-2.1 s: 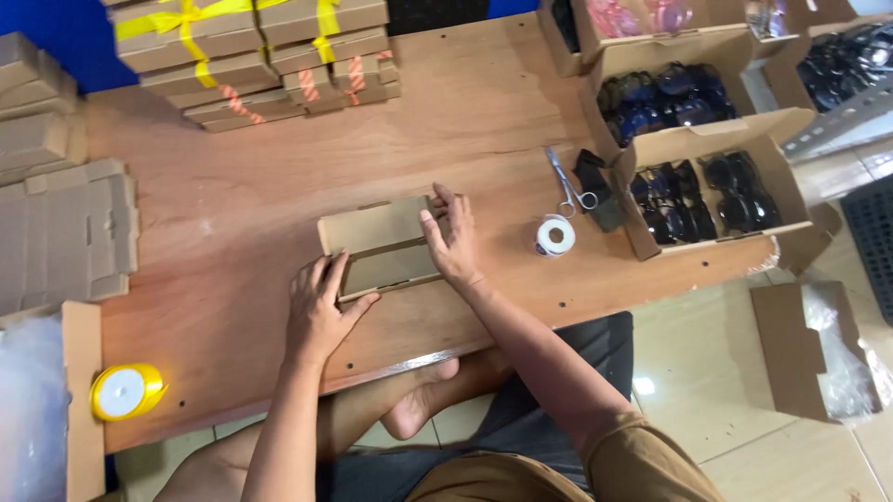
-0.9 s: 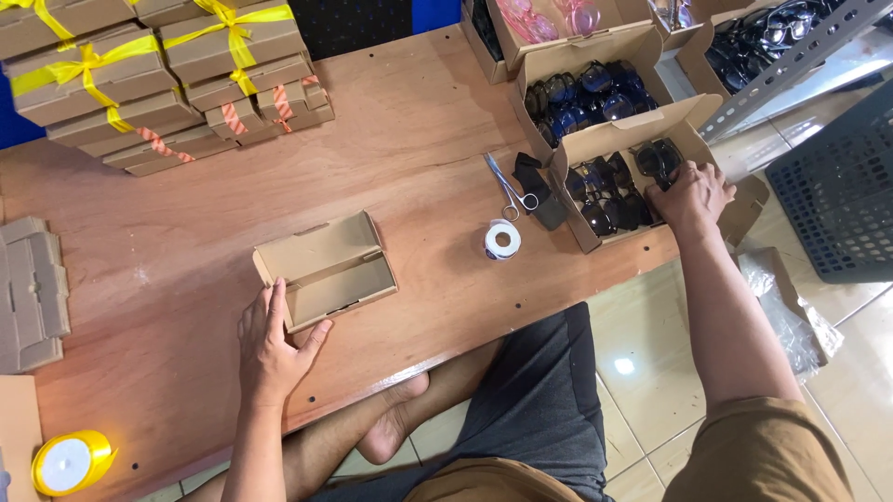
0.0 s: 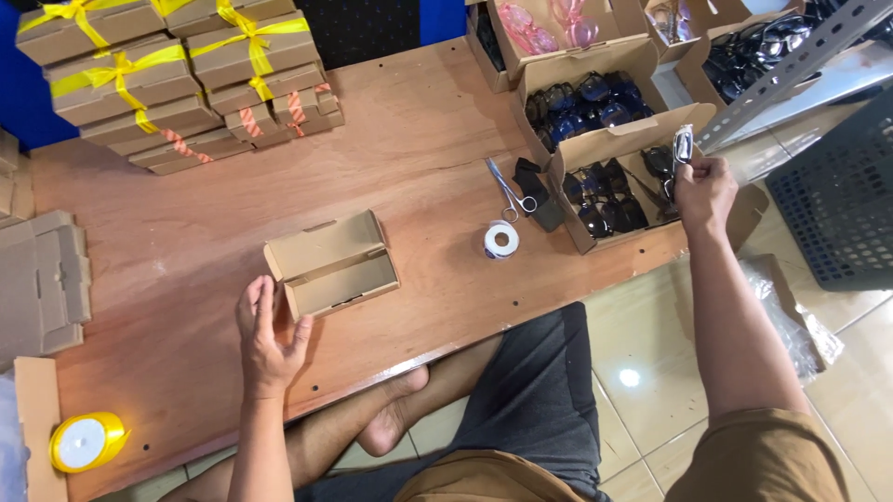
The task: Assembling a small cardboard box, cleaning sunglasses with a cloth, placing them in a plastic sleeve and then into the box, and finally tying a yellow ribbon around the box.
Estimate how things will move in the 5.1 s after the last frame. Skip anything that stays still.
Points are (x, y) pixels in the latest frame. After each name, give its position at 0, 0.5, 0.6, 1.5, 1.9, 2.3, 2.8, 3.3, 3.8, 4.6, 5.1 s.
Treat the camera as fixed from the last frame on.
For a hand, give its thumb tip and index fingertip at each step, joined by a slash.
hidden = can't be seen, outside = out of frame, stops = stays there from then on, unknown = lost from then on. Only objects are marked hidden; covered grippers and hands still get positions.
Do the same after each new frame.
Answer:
sunglasses with translucent brown frame: (679, 156) (700, 164) (666, 193) (423, 261) (405, 261) (388, 263) (404, 280) (395, 267) (420, 251) (412, 299) (414, 302)
black cleaning cloth: (529, 177) (529, 177) (529, 177) (529, 177) (531, 185) (502, 162) (389, 214) (392, 235) (425, 216) (394, 263) (389, 264)
left hand: (311, 316)/(268, 278) (249, 322)/(211, 299) (270, 322)/(250, 308) (424, 271)/(432, 263) (408, 274)/(415, 268) (392, 277)/(399, 259) (405, 289)/(409, 263) (400, 283)/(398, 257) (382, 295)/(383, 301) (404, 304)/(399, 252) (398, 312)/(386, 263)
right hand: (687, 169)/(693, 170) (723, 171)/(723, 164) (685, 182)/(682, 170) (484, 213)/(490, 210) (538, 196)/(544, 204) (523, 170)/(532, 177) (395, 225)/(404, 216) (395, 250)/(400, 229) (436, 213)/(423, 213) (407, 272)/(401, 249) (407, 272)/(386, 249)

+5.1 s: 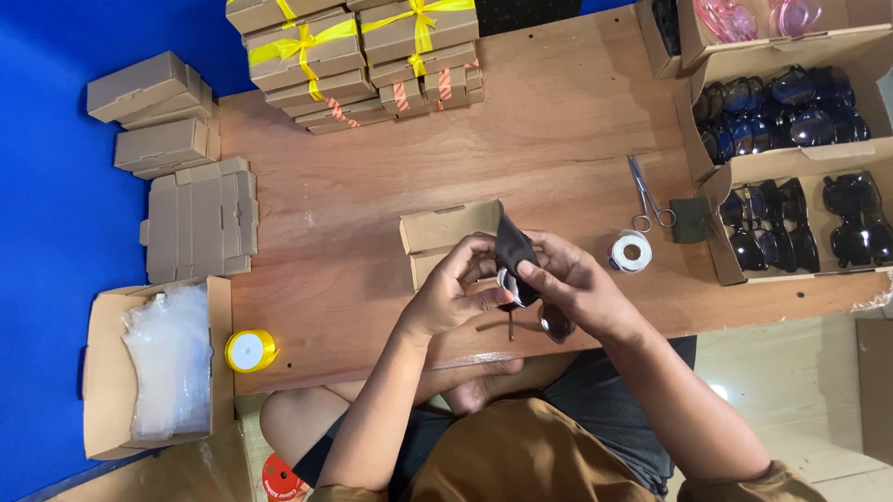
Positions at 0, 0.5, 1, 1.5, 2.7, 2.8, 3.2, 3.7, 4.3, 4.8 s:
sunglasses with translucent brown frame: (533, 300) (531, 297) (498, 282) (496, 278) (537, 259) (535, 257) (538, 262) (543, 260) (546, 263) (546, 275)
black cleaning cloth: (515, 258) (518, 265) (538, 259) (536, 270) (556, 231) (544, 231) (544, 234) (570, 217) (569, 219) (558, 243)
left hand: (511, 303)/(506, 251) (511, 315)/(503, 259) (466, 296)/(451, 246) (471, 302)/(467, 255) (537, 295)/(507, 271) (536, 292)/(506, 267) (538, 298)/(507, 276) (542, 298)/(509, 279) (549, 300)/(515, 280) (541, 282)/(537, 273)
right hand: (528, 266)/(509, 237) (525, 277)/(511, 256) (556, 280)/(552, 277) (566, 264)/(546, 272) (566, 230)/(592, 188) (550, 241)/(577, 193) (547, 250)/(573, 200) (579, 233)/(606, 188) (589, 229)/(609, 194) (575, 241)/(576, 204)

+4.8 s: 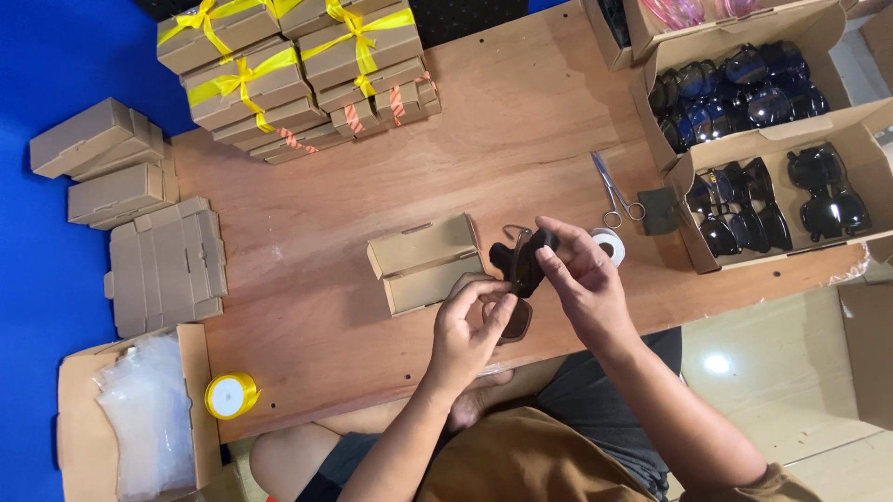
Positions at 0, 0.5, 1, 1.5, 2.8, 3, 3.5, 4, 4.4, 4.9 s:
sunglasses with translucent brown frame: (518, 290) (519, 295) (515, 291) (513, 299) (477, 264) (490, 267) (446, 262) (472, 272) stops
black cleaning cloth: (523, 259) (524, 259) (527, 256) (513, 271) (505, 289) (507, 290) (546, 280) (500, 281) (500, 284) (530, 310)
left hand: (513, 299)/(509, 289) (519, 301)/(513, 306) (514, 298)/(510, 305) (514, 304)/(508, 310) (476, 273)/(476, 275) (493, 280)/(489, 283) (449, 269)/(452, 272) (482, 284)/(477, 283) (472, 281)/(467, 282) (472, 280)/(470, 284)
right hand: (542, 253)/(540, 217) (532, 252)/(541, 207) (567, 238)/(550, 228) (531, 276)/(536, 224) (523, 288)/(524, 277) (518, 286)/(521, 277) (559, 265)/(559, 257) (506, 287)/(510, 280) (509, 304)/(501, 284) (535, 286)/(537, 278)

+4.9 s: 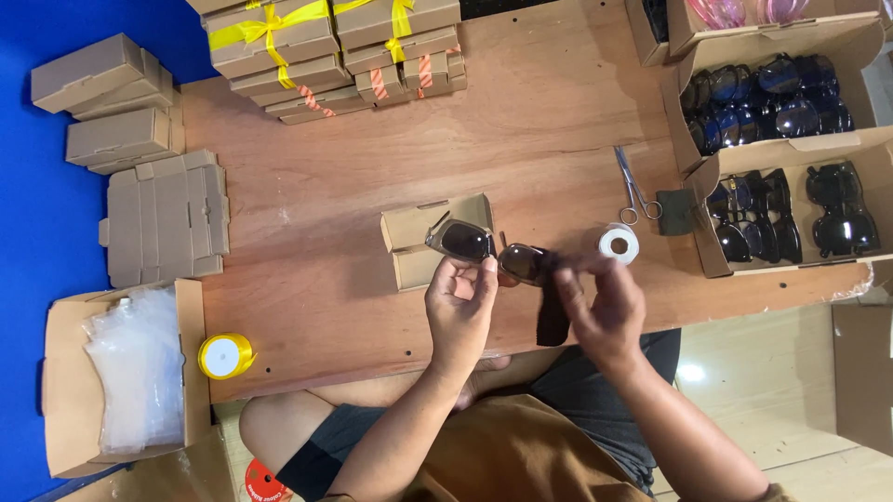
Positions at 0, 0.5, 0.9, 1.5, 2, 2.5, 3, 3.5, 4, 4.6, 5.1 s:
sunglasses with translucent brown frame: (493, 251) (490, 256) (490, 256) (491, 257) (492, 260) (487, 279) (476, 304) (469, 320) (456, 316) (453, 314) (437, 307)
black cleaning cloth: (551, 297) (585, 248) (524, 269) (526, 275) (527, 286) (523, 307) (507, 330) (498, 337) (477, 343) (483, 336) (467, 330)
left hand: (495, 261)/(493, 265) (494, 264)/(490, 267) (494, 271)/(494, 272) (498, 271)/(494, 275) (496, 274)/(493, 278) (492, 297)/(492, 303) (483, 322)/(481, 326) (475, 342)/(476, 344) (459, 335)/(459, 338) (460, 338)/(459, 337) (440, 324)/(441, 325)
right hand: (559, 273)/(562, 265) (603, 233)/(617, 239) (512, 313)/(518, 299) (526, 285)/(546, 234) (524, 294)/(530, 235) (518, 316)/(525, 253) (501, 345)/(506, 278) (503, 344)/(501, 290) (478, 353)/(481, 295) (489, 336)/(488, 285) (480, 318)/(467, 277)

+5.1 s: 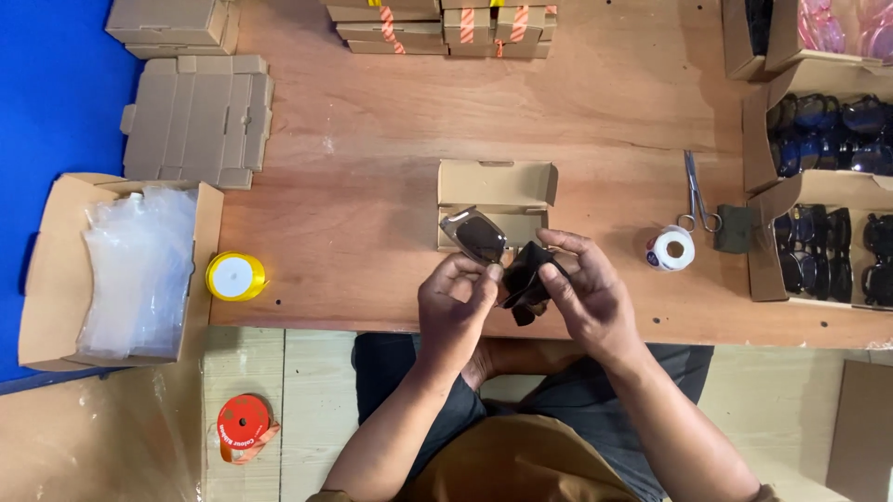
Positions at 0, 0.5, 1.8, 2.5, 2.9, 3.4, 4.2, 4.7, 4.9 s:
sunglasses with translucent brown frame: (500, 252) (525, 246) (538, 254) (524, 243) (561, 250) (546, 299) (499, 273) (461, 252) (474, 250)
black cleaning cloth: (530, 280) (555, 285) (565, 284) (567, 294) (586, 292) (566, 319) (593, 319) (646, 273) (557, 291)
left hand: (498, 271)/(496, 274) (525, 265)/(519, 272) (544, 271)/(537, 274) (516, 245)/(518, 257) (524, 276)/(517, 295) (562, 347)/(570, 286) (509, 287)/(510, 243) (432, 206)/(471, 203) (438, 196)/(483, 198)
right hand: (548, 269)/(541, 225) (552, 291)/(565, 230) (551, 297)/(567, 242) (567, 311)/(578, 257) (603, 303)/(606, 252) (583, 327)/(574, 277) (621, 322)/(605, 290) (679, 270)/(668, 249) (592, 306)/(584, 272)

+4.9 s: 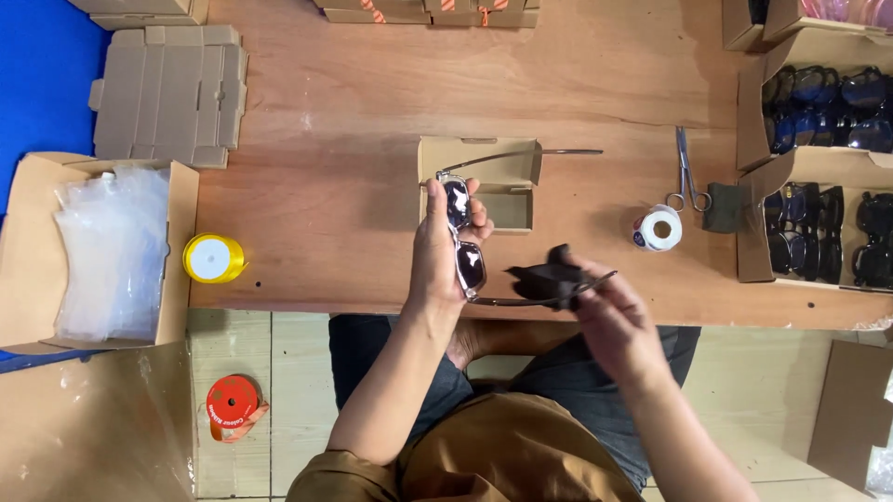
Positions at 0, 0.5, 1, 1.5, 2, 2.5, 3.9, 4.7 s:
sunglasses with translucent brown frame: (463, 237) (505, 242) (559, 262) (564, 269) (557, 260) (547, 255) (560, 258) (554, 263)
black cleaning cloth: (548, 280) (526, 276) (567, 265) (573, 258) (577, 255) (567, 265) (591, 248) (652, 213)
left hand: (426, 181)/(474, 183) (460, 192)/(507, 205) (584, 303)/(548, 250) (575, 298)/(535, 252) (564, 290)/(541, 251) (565, 288)/(554, 259) (574, 298)/(563, 276) (573, 302)/(560, 278)
right hand: (584, 296)/(577, 261) (532, 297)/(546, 254) (575, 274)/(582, 254) (588, 261)/(592, 227) (628, 252)/(633, 236) (591, 285)/(610, 262) (601, 264)/(627, 212) (679, 227)/(688, 187)

